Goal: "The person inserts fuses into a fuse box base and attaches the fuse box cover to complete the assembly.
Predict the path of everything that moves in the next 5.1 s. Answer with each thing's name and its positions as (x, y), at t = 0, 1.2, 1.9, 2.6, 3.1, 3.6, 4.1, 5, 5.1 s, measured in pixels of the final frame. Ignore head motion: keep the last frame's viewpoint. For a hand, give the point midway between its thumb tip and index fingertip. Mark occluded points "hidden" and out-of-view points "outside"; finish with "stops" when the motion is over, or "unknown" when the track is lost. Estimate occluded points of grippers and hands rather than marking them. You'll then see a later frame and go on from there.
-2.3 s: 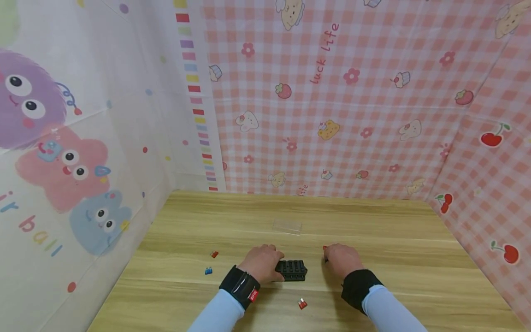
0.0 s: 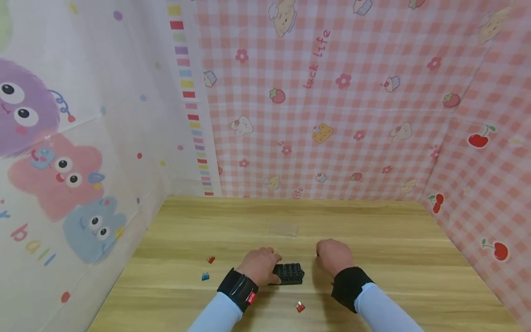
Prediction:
right hand: (317, 253) (305, 247) (297, 253) (296, 255) stops

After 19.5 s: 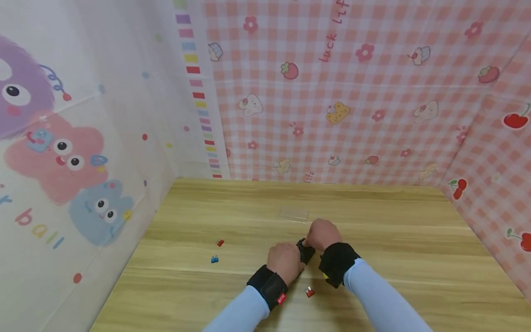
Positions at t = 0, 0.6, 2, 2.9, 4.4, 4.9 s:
right hand: (305, 241) (305, 242) (304, 223) (307, 238) stops

